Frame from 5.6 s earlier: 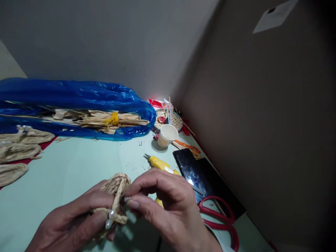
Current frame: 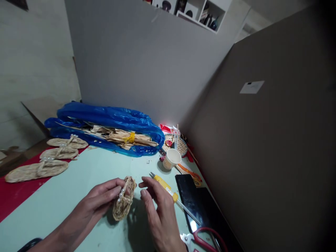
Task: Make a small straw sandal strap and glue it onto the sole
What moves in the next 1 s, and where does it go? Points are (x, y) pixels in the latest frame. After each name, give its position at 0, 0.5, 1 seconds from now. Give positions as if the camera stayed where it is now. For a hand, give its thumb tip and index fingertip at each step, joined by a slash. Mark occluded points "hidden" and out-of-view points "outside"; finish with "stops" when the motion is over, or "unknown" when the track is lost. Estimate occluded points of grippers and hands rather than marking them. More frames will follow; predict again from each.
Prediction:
woven straw sandal with pearl strap: (124, 199) (123, 219) (127, 206)
left hand: (125, 185)/(128, 183) (132, 194)/(136, 203) (124, 196)/(133, 182)
right hand: (143, 190)/(140, 179) (138, 192)/(134, 193) (146, 186)/(148, 184)

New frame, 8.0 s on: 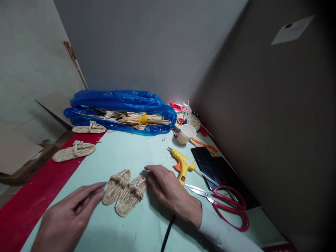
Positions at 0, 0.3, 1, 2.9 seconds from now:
woven straw sandal with pearl strap: (131, 195) (128, 196) (136, 187) (147, 165)
woven straw sandal with pearl strap: (116, 187) (118, 187) (121, 187) (130, 152)
right hand: (150, 180)/(142, 172) (135, 190)/(136, 180) (140, 182)/(137, 171) (152, 161)/(148, 151)

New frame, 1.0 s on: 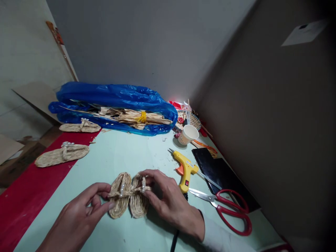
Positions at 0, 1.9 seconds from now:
woven straw sandal with pearl strap: (139, 196) (149, 170)
woven straw sandal with pearl strap: (120, 195) (129, 155)
left hand: (114, 197)/(110, 191) (130, 147)/(128, 145)
right hand: (143, 190)/(138, 177) (154, 166)/(150, 154)

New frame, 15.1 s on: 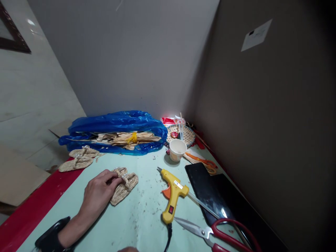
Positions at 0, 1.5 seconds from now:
woven straw sandal with pearl strap: (125, 188) (53, 199)
woven straw sandal with pearl strap: (117, 176) (58, 182)
left hand: (121, 176)/(118, 178) (57, 184)/(57, 182)

